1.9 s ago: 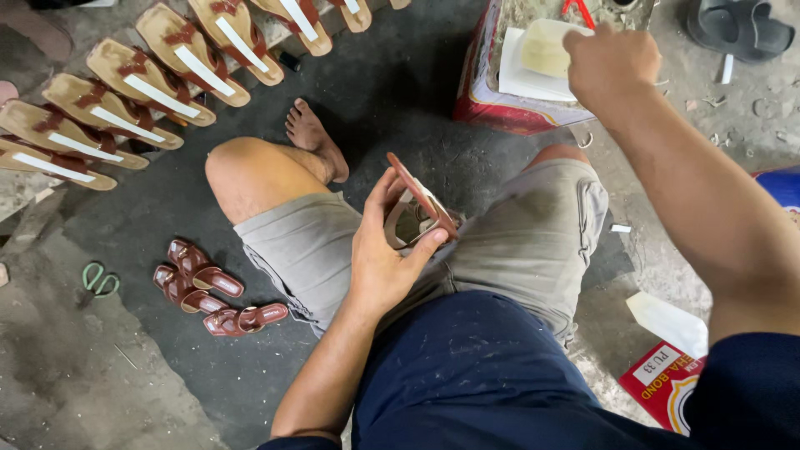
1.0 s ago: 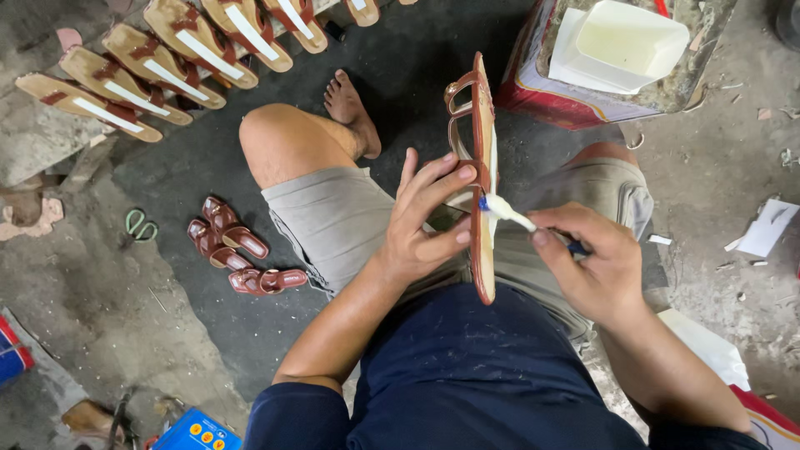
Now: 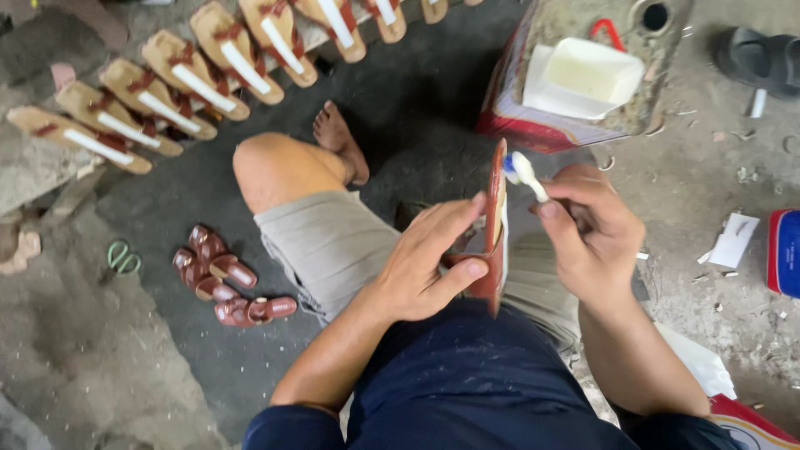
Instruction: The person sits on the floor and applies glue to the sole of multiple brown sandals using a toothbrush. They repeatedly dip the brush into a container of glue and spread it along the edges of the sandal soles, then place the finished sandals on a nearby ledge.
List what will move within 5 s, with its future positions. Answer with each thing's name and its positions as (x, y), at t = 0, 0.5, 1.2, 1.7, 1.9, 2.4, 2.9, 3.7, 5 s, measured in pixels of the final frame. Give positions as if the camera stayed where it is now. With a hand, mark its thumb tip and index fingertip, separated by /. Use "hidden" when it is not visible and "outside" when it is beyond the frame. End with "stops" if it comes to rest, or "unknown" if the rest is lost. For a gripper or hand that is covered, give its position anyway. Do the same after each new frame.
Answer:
blue and white toothbrush: (540, 194) (541, 195) (532, 210) (540, 286) (643, 140) (557, 64) (430, 28) hidden (363, 171)
brown sandal with tan sole: (495, 228) (479, 250) (438, 254) (430, 215) (485, 183) (498, 175) (349, 163) (124, 181) hidden
brown sandal with tan sole: (221, 256) (221, 256) (221, 256) (221, 256) (221, 256) (221, 256) (221, 256) hidden (242, 242)
left hand: (482, 270)/(477, 196) (463, 244)/(476, 174) (449, 230)/(465, 172) (418, 203)/(426, 148) (416, 182)/(388, 117) (483, 277)/(440, 182) (359, 232)/(291, 132) (136, 171)/(118, 179) (259, 234)/(248, 232)
right hand: (546, 208)/(550, 193) (548, 201)/(553, 190) (539, 208)/(542, 202) (554, 276)/(548, 261) (532, 226)/(551, 188) (547, 164)/(510, 155) (419, 128)/(409, 113) (457, 181)/(463, 189) (350, 178)/(367, 156)

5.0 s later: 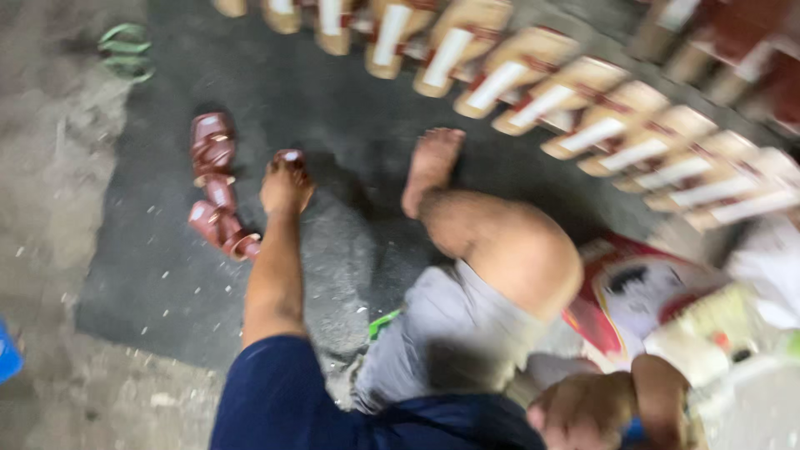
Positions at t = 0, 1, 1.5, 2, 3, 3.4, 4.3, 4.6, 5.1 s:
blue and white toothbrush: (634, 430) outside (717, 391) (718, 415) outside outside outside outside outside
brown sandal with tan sole: (291, 175) outside outside outside outside outside outside outside outside
left hand: (305, 172)/(293, 158) outside outside/(560, 386) outside/(592, 398) outside outside outside outside outside
right hand: (616, 422)/(632, 405) outside (714, 407)/(721, 396) (730, 441)/(725, 423) outside outside outside outside outside

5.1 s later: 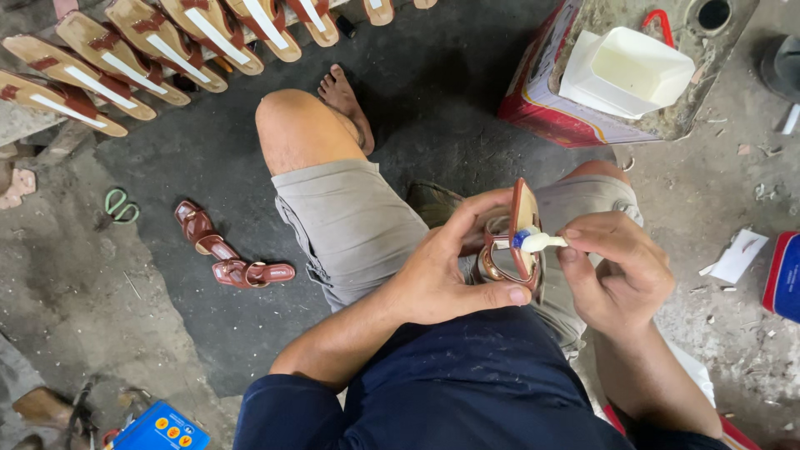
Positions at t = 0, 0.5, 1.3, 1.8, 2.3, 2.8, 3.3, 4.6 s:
blue and white toothbrush: (562, 241) (580, 239) (576, 223) (582, 225) (542, 222) (694, 78) (685, 68) (555, 237)
brown sandal with tan sole: (520, 238) (533, 268) (522, 268) (509, 262) (485, 277) (451, 260) (446, 214) (501, 223)
left hand: (520, 299)/(511, 191) (518, 298)/(526, 199) (496, 233)/(518, 191) (487, 227)/(507, 184) (453, 223)/(495, 189) (438, 290)/(427, 185) (441, 219)/(407, 151) (498, 270)/(456, 138)
right hand: (567, 240)/(576, 235) (589, 232)/(601, 227) (582, 218)/(596, 212) (602, 226)/(608, 222) (560, 227)/(568, 228) (695, 98)/(696, 95) (705, 88)/(710, 82) (565, 237)/(572, 228)

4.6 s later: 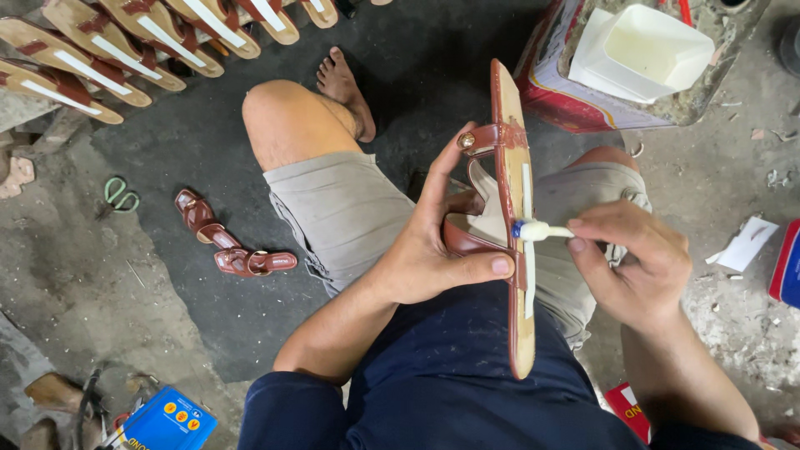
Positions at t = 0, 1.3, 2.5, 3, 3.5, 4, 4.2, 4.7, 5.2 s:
blue and white toothbrush: (565, 231) (573, 255) (577, 286) (590, 250) (656, 167) (677, 154) (685, 149) (704, 136) (550, 223)
brown sandal with tan sole: (510, 219) (480, 182) (468, 166) (529, 196) (504, 184) (481, 193) (472, 195) (463, 194) (513, 162)
left hand: (506, 267)/(462, 131) (498, 236)/(412, 126) (475, 201)/(404, 112) (505, 225)/(491, 137) (510, 222)/(477, 141) (491, 233)/(451, 161) (483, 230)/(441, 169) (475, 227)/(457, 170) (501, 209)/(485, 199)
right hand: (575, 231)/(583, 222) (587, 262)/(595, 252) (575, 285)/(591, 272) (565, 237)/(593, 229) (660, 188)/(674, 171) (670, 62)/(667, 63) (701, 108)/(692, 98) (689, 155)/(682, 134) (565, 241)/(562, 223)

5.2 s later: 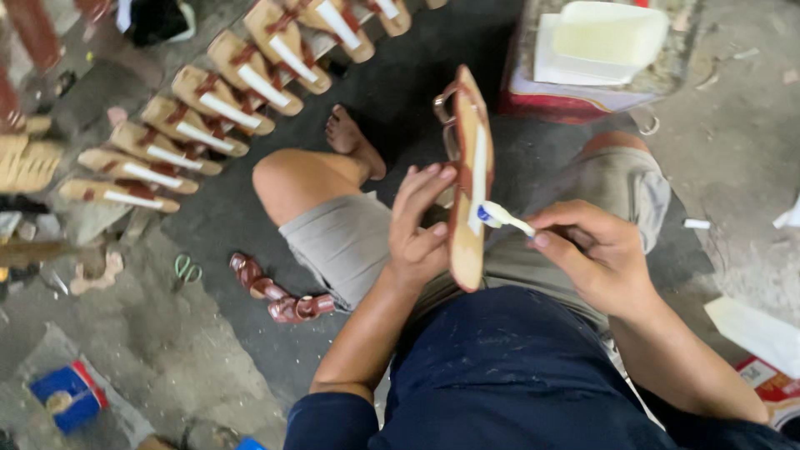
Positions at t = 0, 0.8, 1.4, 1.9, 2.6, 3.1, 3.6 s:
blue and white toothbrush: (522, 225) (518, 243) (543, 187) (540, 173) (527, 200) (512, 255) (507, 227)
brown sandal with tan sole: (469, 179) (470, 178) (489, 204) (480, 233) (456, 243) (452, 215) (437, 210)
left hand: (475, 221)/(445, 216) (475, 213)/(450, 204) (480, 246)/(460, 183) (455, 245)/(461, 173) (425, 229)/(438, 160) (414, 207)/(418, 147) (367, 174)/(404, 131)
right hand: (541, 240)/(533, 223) (532, 243)/(535, 235) (552, 199)/(556, 190) (550, 178)/(553, 168) (539, 195)/(543, 194) (527, 245)/(528, 241) (533, 226)/(532, 218)

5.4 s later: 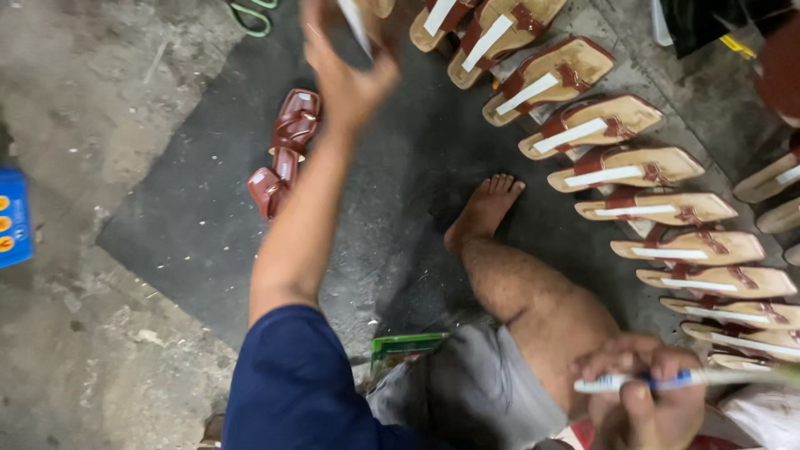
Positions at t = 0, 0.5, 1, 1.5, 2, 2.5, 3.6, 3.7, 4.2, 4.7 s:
blue and white toothbrush: (681, 379) (684, 375) (688, 371) (691, 367) outside outside outside outside outside outside
brown sandal with tan sole: (362, 20) (386, 9) stops
brown sandal with tan sole: (294, 131) (311, 121) (328, 111) (345, 102) (514, 348) outside outside outside outside outside
right hand: (638, 387)/(652, 377) (677, 377)/(682, 363) (684, 374)/(678, 355) (674, 371)/(659, 345) outside outside outside outside outside outside

